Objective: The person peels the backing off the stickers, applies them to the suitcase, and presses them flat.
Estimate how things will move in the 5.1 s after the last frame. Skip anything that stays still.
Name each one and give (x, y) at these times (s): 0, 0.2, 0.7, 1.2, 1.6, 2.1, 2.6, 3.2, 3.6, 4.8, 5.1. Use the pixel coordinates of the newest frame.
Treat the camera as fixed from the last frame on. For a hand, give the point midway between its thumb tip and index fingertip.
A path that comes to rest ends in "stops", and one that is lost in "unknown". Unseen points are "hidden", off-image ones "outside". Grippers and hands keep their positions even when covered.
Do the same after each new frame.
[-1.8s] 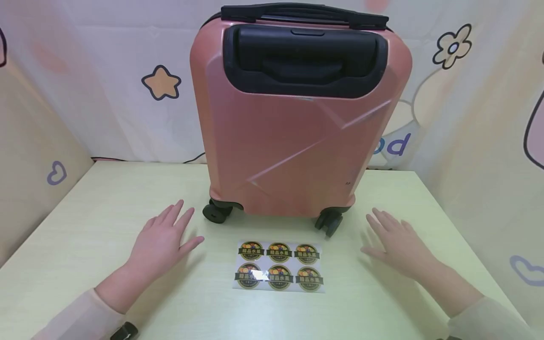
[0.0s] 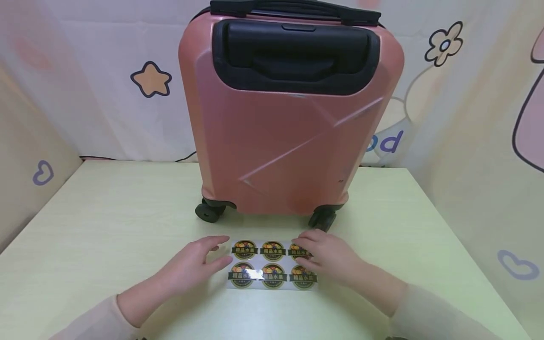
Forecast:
white sticker sheet: (273, 263) (273, 263) (272, 264) (272, 261) (274, 258) (276, 255) (277, 254) stops
round black and gold sticker: (244, 249) (244, 249) (244, 249) (245, 246) (249, 240) (250, 238) stops
left hand: (237, 242) (238, 240) (236, 239) (234, 231) (235, 228) (242, 233) (250, 239) (253, 242) stops
right hand: (296, 246) (289, 248) (279, 258) (277, 258) (272, 246) (271, 243) (270, 240) (262, 242) (257, 243) stops

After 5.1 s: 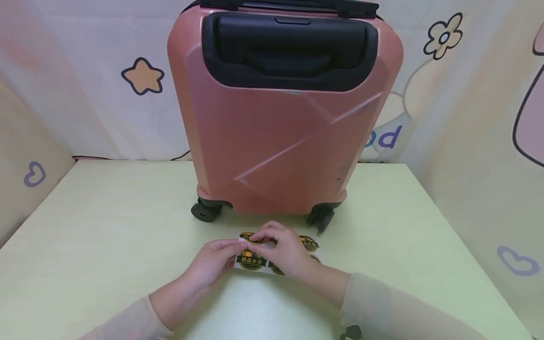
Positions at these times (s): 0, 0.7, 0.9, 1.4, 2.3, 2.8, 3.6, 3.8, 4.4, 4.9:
right hand: (253, 240) (255, 240) (256, 240) (255, 243) (257, 242) (259, 240) (260, 235) (260, 234) (260, 231) (262, 229)

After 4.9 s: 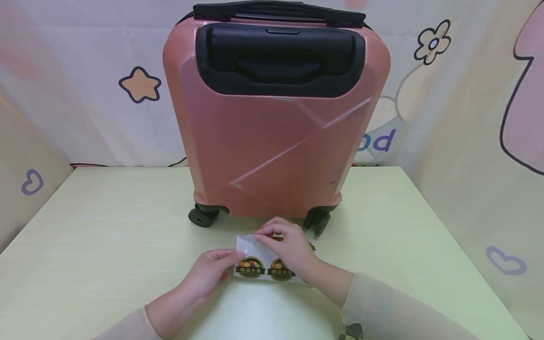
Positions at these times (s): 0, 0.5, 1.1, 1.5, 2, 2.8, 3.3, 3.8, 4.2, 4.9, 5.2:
white sticker sheet: (278, 258) (278, 259) (278, 260) (277, 260) (277, 261) (272, 266) stops
round black and gold sticker: (252, 236) (253, 236) (254, 235) (255, 233) (257, 230) (262, 230) (262, 231) (262, 230) (261, 229) (258, 230) (256, 230)
left hand: (250, 249) (250, 249) (249, 250) (247, 250) (245, 252) (238, 256) (232, 257) (224, 244) (233, 237) (249, 228) (250, 228)
right hand: (259, 233) (258, 232) (260, 229) (261, 226) (264, 223) (267, 222) (268, 223) (267, 222) (267, 221) (262, 227) (260, 230)

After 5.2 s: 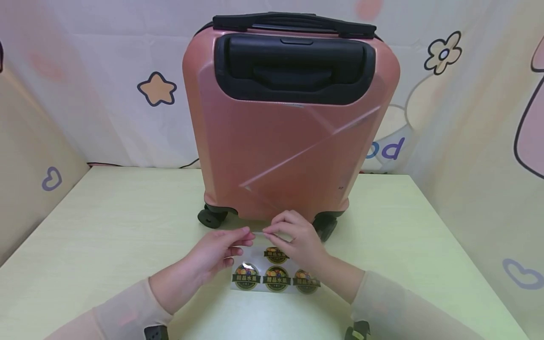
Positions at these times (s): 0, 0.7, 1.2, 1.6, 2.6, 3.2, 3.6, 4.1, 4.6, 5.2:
round black and gold sticker: (264, 232) (263, 226) (260, 219) (260, 217) (258, 203) (256, 191) (255, 183) (251, 173) (248, 161) (246, 150)
left hand: (257, 230) (257, 229) (253, 223) (253, 220) (250, 205) (247, 195) (246, 187) (242, 178) (238, 168) (235, 156)
right hand: (268, 232) (264, 237) (279, 215) (277, 217) (277, 206) (275, 195) (275, 188) (273, 180) (269, 169) (268, 159)

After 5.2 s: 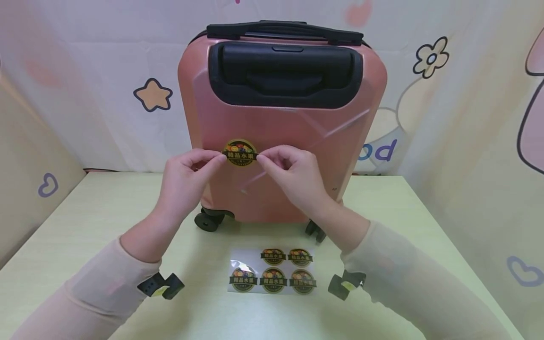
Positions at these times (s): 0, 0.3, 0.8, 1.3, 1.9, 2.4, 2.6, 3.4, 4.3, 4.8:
round black and gold sticker: (241, 153) (238, 147) (232, 137) (226, 129) (223, 126) stops
left hand: (230, 159) (229, 154) (224, 145) (219, 136) (215, 133) (215, 133) (215, 133) (209, 128) (210, 108) (197, 110)
right hand: (262, 161) (261, 155) (256, 145) (250, 139) (246, 136) (247, 135) (247, 135) (246, 135) (250, 134) (282, 105)

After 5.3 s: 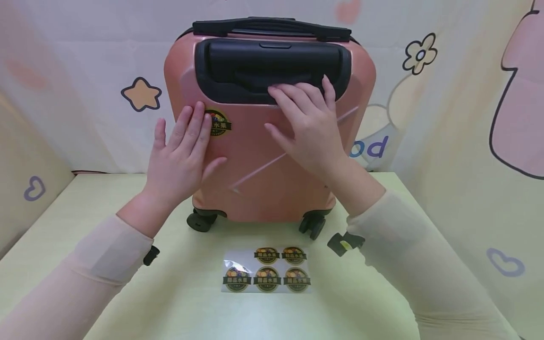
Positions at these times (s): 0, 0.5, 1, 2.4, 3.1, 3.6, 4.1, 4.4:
left hand: (225, 138) (230, 143) (238, 162) (242, 145) (246, 144) (244, 148) (251, 161) (242, 138)

